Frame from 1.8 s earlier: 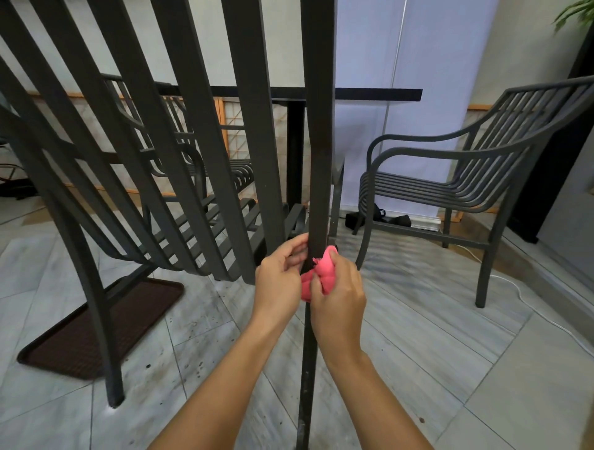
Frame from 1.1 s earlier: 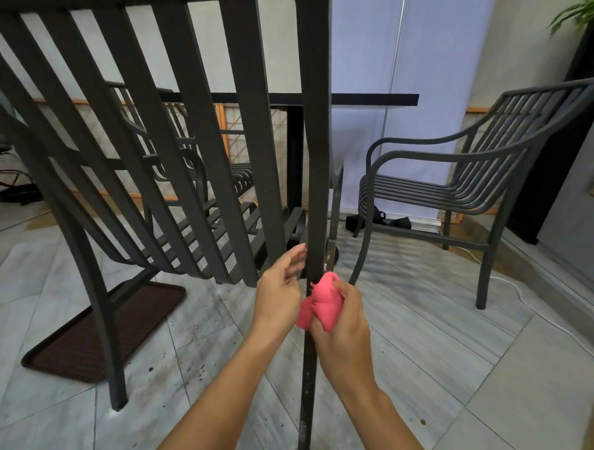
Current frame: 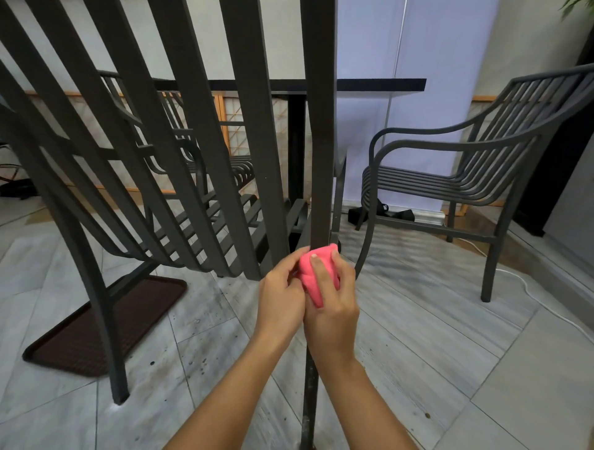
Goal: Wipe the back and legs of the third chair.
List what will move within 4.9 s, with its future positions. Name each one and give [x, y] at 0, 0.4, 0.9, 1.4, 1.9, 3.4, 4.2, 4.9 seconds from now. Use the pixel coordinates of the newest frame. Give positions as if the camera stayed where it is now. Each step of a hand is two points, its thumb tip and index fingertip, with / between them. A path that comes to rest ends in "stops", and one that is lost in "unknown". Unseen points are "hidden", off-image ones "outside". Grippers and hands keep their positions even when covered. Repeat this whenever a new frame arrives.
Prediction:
pink cleaning cloth: [318, 272] [318, 296] [325, 299] [318, 256] [317, 290] [318, 329] [311, 356] [321, 391]
left hand: [296, 278]/[309, 244] [303, 281]/[317, 257] [292, 268]/[310, 278] [293, 270]/[314, 275] [294, 285]/[314, 301] [314, 294]/[308, 289] [315, 296]/[311, 291] [312, 328]/[303, 322]
right hand: [301, 280]/[314, 253] [299, 311]/[308, 279] [318, 310]/[327, 278] [307, 271]/[315, 238] [308, 305]/[313, 270] [300, 340]/[307, 304] [299, 368]/[310, 335] [318, 396]/[319, 363]

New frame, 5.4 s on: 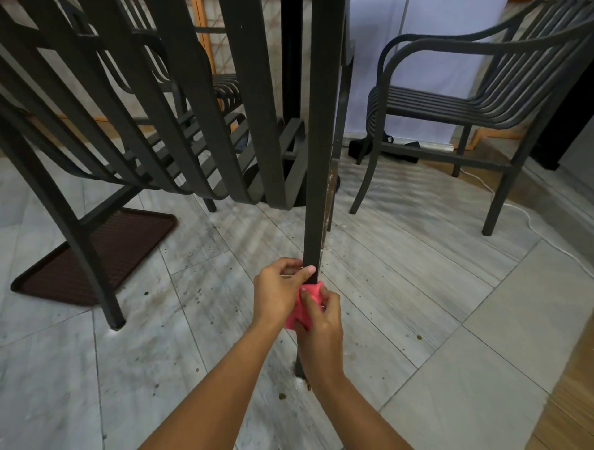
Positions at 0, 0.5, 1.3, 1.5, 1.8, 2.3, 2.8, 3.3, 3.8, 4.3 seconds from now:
pink cleaning cloth: [306, 304] [305, 317] [316, 343] [313, 332] [311, 327] [305, 341] [304, 353] [305, 349] [304, 340] [280, 350]
left hand: [311, 265]/[305, 261] [313, 267]/[308, 267] [311, 296]/[299, 287] [309, 303]/[301, 297] [307, 300]/[304, 296] [307, 302]/[304, 301] [308, 303]/[304, 300] [295, 340]/[298, 350] [301, 338]/[302, 341] [272, 338]/[262, 326]
right hand: [293, 308]/[295, 293] [292, 331]/[302, 299] [317, 352]/[314, 320] [314, 352]/[316, 315] [301, 330]/[297, 314] [299, 350]/[301, 330] [295, 349]/[292, 350] [304, 356]/[305, 331] [296, 362]/[298, 328] [313, 304]/[326, 280]

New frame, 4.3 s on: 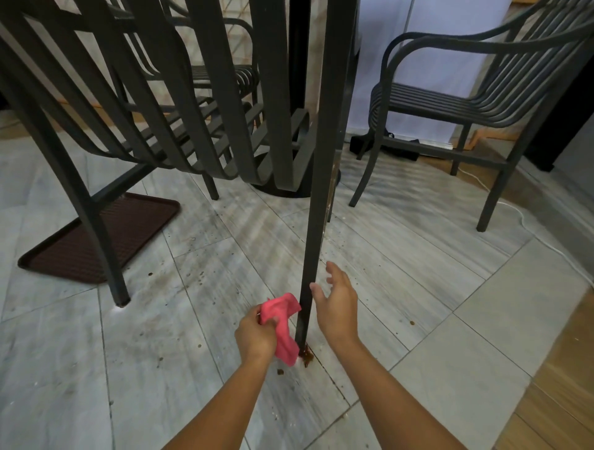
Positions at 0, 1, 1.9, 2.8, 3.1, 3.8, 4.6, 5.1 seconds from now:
pink cleaning cloth: [281, 325] [301, 317] [299, 334] [272, 340] [301, 325] [300, 326] [287, 329] [300, 325]
left hand: [274, 313]/[264, 302] [298, 313]/[290, 300] [293, 332]/[292, 322] [262, 336]/[246, 332] [290, 327]/[278, 312] [311, 334]/[292, 310] [289, 330]/[280, 323] [312, 331]/[289, 308]
right hand: [314, 281]/[327, 259] [308, 274]/[311, 264] stops

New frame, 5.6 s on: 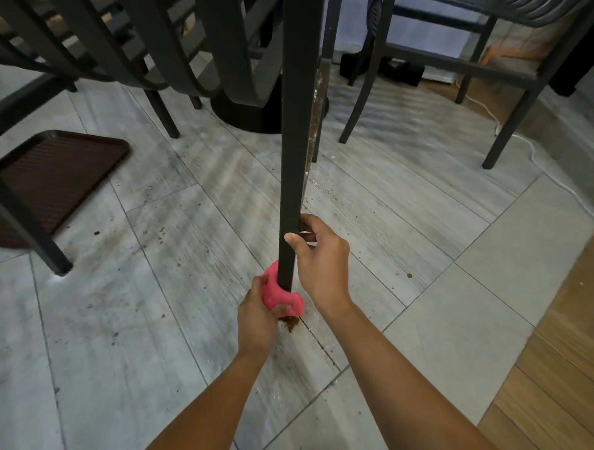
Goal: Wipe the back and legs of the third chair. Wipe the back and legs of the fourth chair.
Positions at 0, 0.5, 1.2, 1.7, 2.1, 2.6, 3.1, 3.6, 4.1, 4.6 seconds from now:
pink cleaning cloth: [279, 293] [278, 303] [292, 316] [564, 164] hidden outside [422, 99] [306, 119] [309, 173] [292, 176]
left hand: [289, 306]/[275, 277] [274, 303]/[274, 290] [305, 327]/[273, 300] unknown
right hand: [289, 231]/[293, 216] [289, 230]/[292, 214] [346, 294]/[337, 290] [587, 116]/[446, 111] unknown

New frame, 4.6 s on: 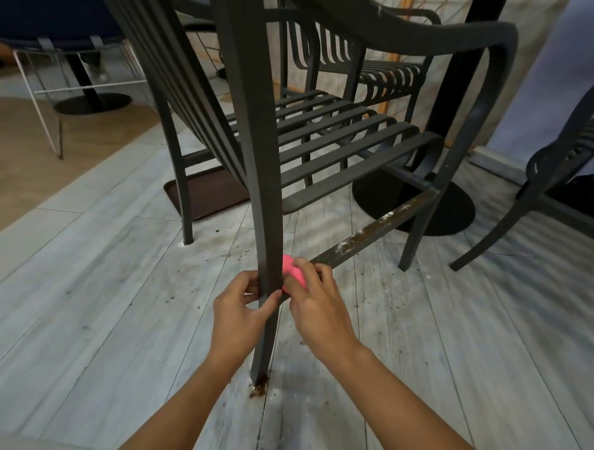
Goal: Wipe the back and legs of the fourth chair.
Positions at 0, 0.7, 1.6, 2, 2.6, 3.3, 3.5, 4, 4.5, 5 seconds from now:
pink cleaning cloth: [292, 272] [326, 250] [315, 254] [335, 247] [342, 243] [383, 225] [339, 244] [351, 237] [370, 227] [393, 210]
left hand: [282, 291]/[272, 272] [280, 288]/[260, 262] [339, 285]/[337, 253] [330, 274]/[314, 241] [311, 285]/[319, 254] [333, 258]/[327, 240] [334, 259]/[329, 246] [334, 258]/[327, 242] [333, 257]/[328, 242] [339, 257]/[332, 239]
right hand: [291, 302]/[282, 277] [327, 277]/[322, 254] [317, 287]/[309, 263] [341, 279]/[332, 252] [346, 269]/[339, 249] [381, 244]/[379, 214] [343, 261]/[332, 237] [356, 267]/[348, 240] [375, 255]/[366, 228] [393, 229]/[389, 203]

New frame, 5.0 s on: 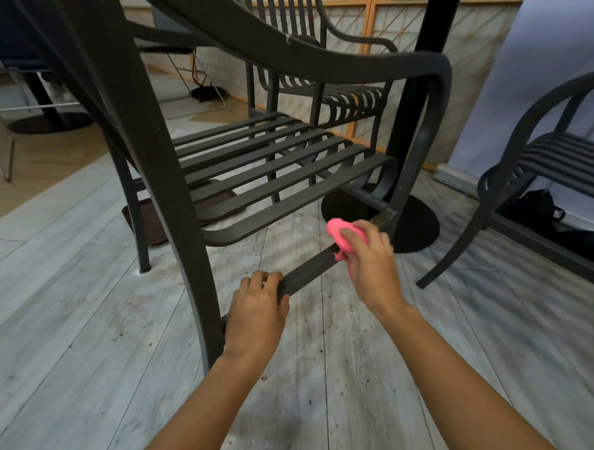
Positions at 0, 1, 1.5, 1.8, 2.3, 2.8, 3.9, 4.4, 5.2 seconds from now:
pink cleaning cloth: [345, 235] [341, 239] [359, 228] [364, 226] [387, 209] [361, 222] [397, 205] [380, 205] [363, 226]
left hand: [289, 288]/[283, 268] [320, 266]/[321, 247] [320, 266]/[321, 247] [320, 266]/[321, 246] [342, 252]/[339, 233] [353, 245]/[352, 228] [354, 242]/[352, 224] [353, 241]/[352, 224] [355, 242]/[348, 217]
right hand: [347, 254]/[341, 228] [349, 257]/[337, 234] [364, 247]/[355, 223] [367, 242]/[360, 220] [392, 208]/[394, 185] [367, 236]/[357, 216] [404, 209]/[404, 183] [385, 215]/[389, 191] [370, 232]/[362, 214]

